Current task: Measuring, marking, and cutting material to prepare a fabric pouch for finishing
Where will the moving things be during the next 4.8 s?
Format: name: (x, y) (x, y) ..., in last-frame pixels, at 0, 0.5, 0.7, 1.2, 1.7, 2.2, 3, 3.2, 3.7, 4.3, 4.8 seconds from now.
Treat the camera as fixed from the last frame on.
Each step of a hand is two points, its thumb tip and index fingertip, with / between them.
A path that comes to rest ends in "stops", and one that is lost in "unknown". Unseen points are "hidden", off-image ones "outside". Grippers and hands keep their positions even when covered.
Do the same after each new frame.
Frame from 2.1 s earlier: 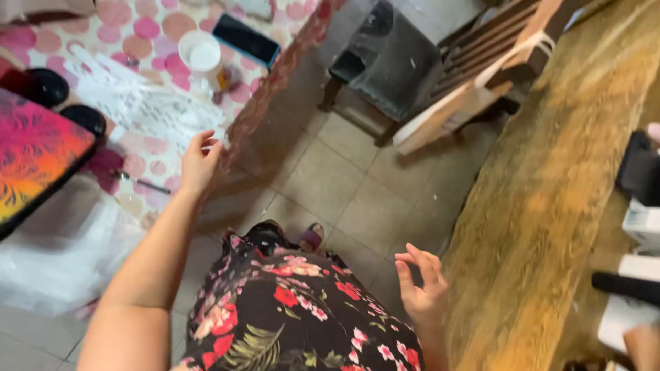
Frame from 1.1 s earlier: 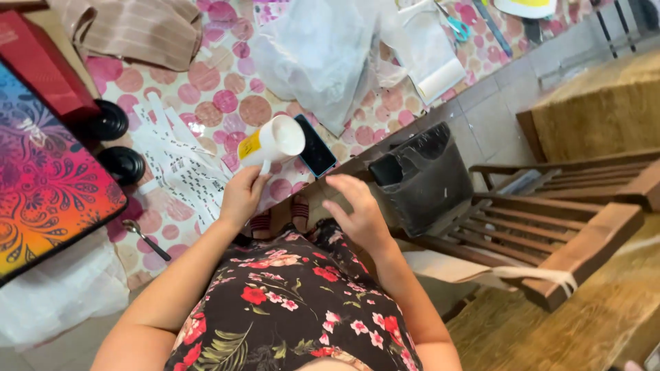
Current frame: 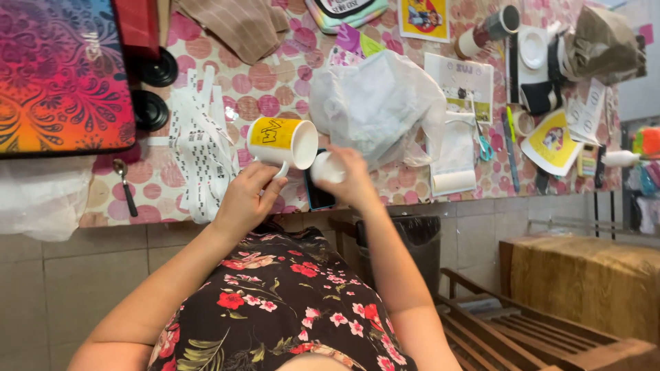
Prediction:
white mug with yellow cartoon print: (283, 142) (239, 142) (240, 139) (241, 147) (246, 151) (242, 154) (250, 157) (250, 156) (252, 153) (248, 154) (272, 162)
round white plastic cap: (328, 168) (284, 193) stops
smartphone in a blue case: (320, 193) (304, 185) (301, 182) (315, 203) stops
small piece of tape: hidden hidden hidden hidden hidden hidden hidden hidden hidden (290, 187) (327, 216)
left hand: (286, 179)/(285, 174) (256, 184)/(249, 184) (253, 182)/(251, 181) (248, 187)/(252, 188) (253, 192)/(251, 194) (253, 189)/(245, 196) (255, 197)/(256, 198) (253, 197)/(256, 197) (254, 197)/(257, 198) (262, 188)/(252, 189) (250, 170)/(253, 175)
right hand: (316, 184)/(328, 146) (306, 157)/(310, 143) (279, 171)/(290, 162) (274, 170)/(284, 169) (259, 195)/(276, 198) (257, 210)/(251, 200) (262, 177)/(276, 164) (261, 178)/(274, 165) (258, 181)/(268, 166) (296, 195)/(299, 182) (330, 224)/(330, 210)

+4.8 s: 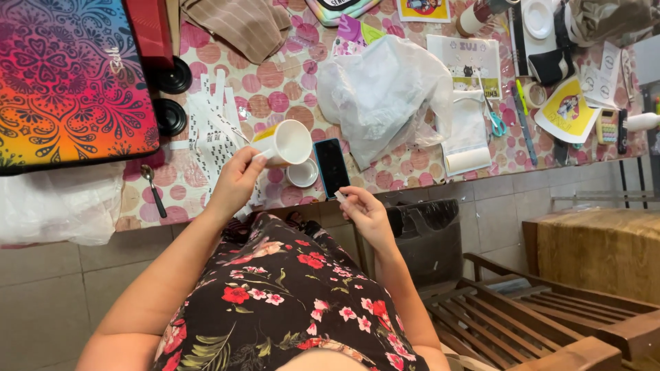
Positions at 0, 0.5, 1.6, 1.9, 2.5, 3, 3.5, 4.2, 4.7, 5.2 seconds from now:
white mug with yellow cartoon print: (282, 144) (272, 146) (263, 150) (276, 154) (290, 159) (286, 166) (285, 167) (201, 172) (145, 183) (152, 189)
small piece of tape: (340, 196) (365, 198) stops
left hand: (262, 157)/(265, 162) (231, 137)/(231, 155) (221, 136)/(216, 159) (235, 135)/(230, 159) (251, 147)/(257, 172) (247, 150)/(257, 177) (245, 151)/(256, 175) (222, 131)/(232, 141) (187, 149)/(200, 168) (192, 135)/(213, 156)
right hand: (344, 205)/(342, 191) (362, 197)/(361, 201) (369, 189)/(382, 196) (320, 183)/(320, 155) (288, 170)/(314, 126) (289, 170)/(305, 133) (285, 174)/(307, 134) (351, 185)/(347, 167) (366, 206)/(361, 191) (362, 205)/(358, 190)

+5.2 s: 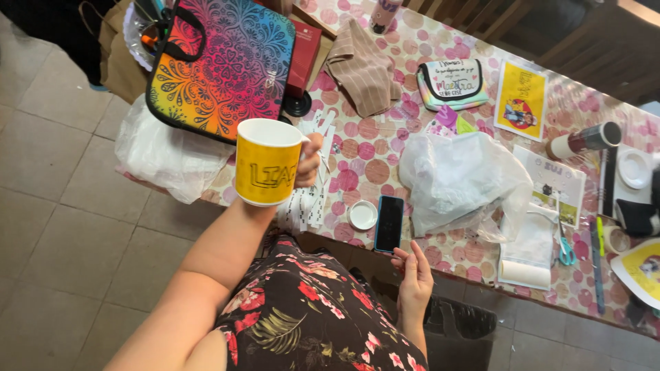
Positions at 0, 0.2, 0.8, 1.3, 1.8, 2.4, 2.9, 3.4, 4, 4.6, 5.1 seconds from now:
white mug with yellow cartoon print: (268, 162) (303, 153) (331, 123) (364, 112) (382, 111) (367, 124) (365, 122) (365, 122) (365, 122) hidden hidden
left hand: (313, 137)/(320, 158) (289, 126)/(302, 139) (306, 103)/(299, 115) (345, 94)/(336, 100) (372, 97)/(366, 103) (356, 124)/(353, 128) (350, 146)/(349, 135) (323, 217)/(328, 212) (360, 253)/(366, 247) (393, 264)/(396, 258) (438, 257)/(444, 252)
right hand: (413, 258)/(413, 243) (412, 257)/(413, 243) (414, 259)/(414, 246) (424, 261)/(424, 249) (427, 264)/(431, 254) (424, 258)/(428, 249) (405, 292)/(412, 283) (359, 355)/(368, 347) outside (508, 362)/(509, 351) (545, 343)/(553, 334)

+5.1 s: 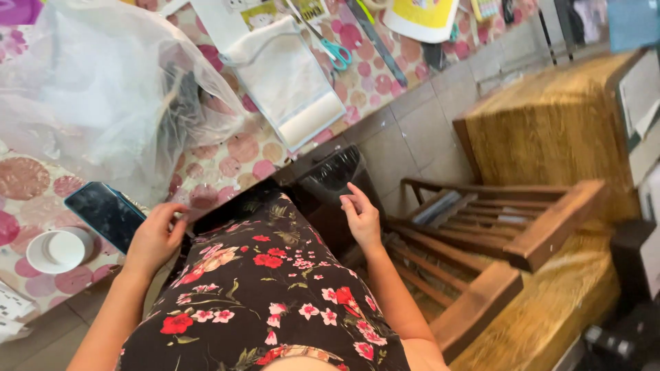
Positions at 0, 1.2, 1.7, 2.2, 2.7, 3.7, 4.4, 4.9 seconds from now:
left hand: (187, 220)/(188, 210) (306, 148)/(303, 135) (287, 143)/(285, 138) (316, 145)/(316, 135) (328, 142)/(318, 124) stops
right hand: (345, 200)/(348, 184) (340, 116)/(337, 99) (341, 109)/(337, 94) (340, 106)/(343, 93) (333, 109)/(338, 91) (335, 103)/(342, 97) stops

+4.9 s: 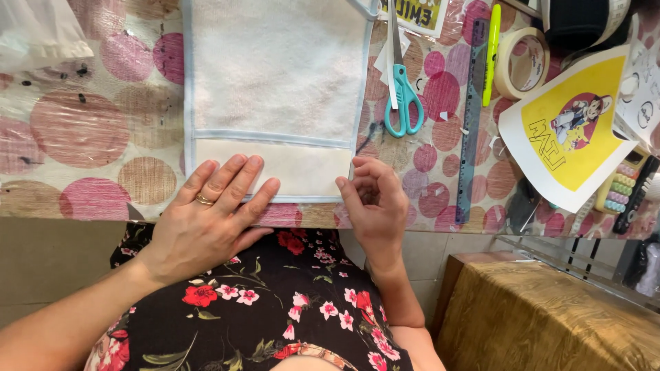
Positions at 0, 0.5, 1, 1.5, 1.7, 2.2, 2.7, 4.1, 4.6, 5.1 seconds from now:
left hand: (273, 230)/(278, 181) (274, 231)/(277, 182) (263, 226)/(264, 189) (187, 199)/(198, 164) (186, 186)/(188, 165) (193, 191)/(206, 173) (187, 193)/(216, 178) (192, 191)/(217, 177) (184, 193)/(218, 177) (202, 187)/(216, 183)
right hand: (342, 180)/(355, 175) (340, 181)/(343, 167) (341, 177)/(347, 163) (265, 196)/(252, 178) (266, 195)/(254, 179) (272, 184)/(253, 173) (308, 183)/(326, 148) (312, 163)/(323, 150) stops

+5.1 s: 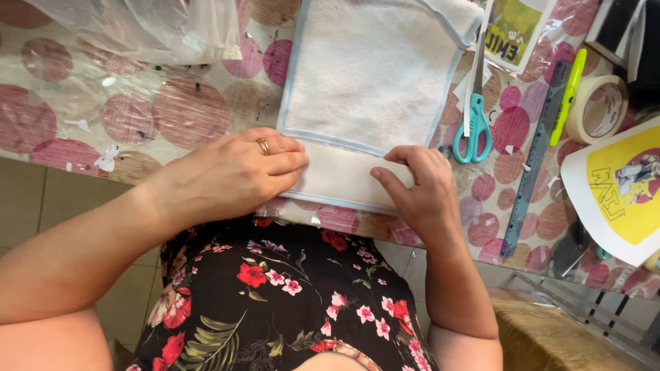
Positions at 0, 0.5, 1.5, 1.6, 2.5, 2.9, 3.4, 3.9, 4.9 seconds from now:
rectangular white transfer paper strip: (343, 176) (359, 176) (357, 176) (357, 177) (359, 176) (348, 172) stops
left hand: (278, 178)/(289, 177) (323, 185)/(344, 175) (304, 186)/(355, 178) (305, 186)/(353, 179) (294, 182)/(350, 177) (321, 203)/(341, 184) (319, 210)/(341, 190) (320, 217)/(342, 187) (325, 208)/(354, 187)
right hand: (376, 171)/(389, 162) (380, 170)/(392, 162) (405, 190)/(415, 186) (405, 189)/(415, 186) (404, 191)/(407, 184) (402, 191)/(407, 182) (398, 192)/(418, 168) (396, 192)/(406, 176) (400, 193)/(408, 178)

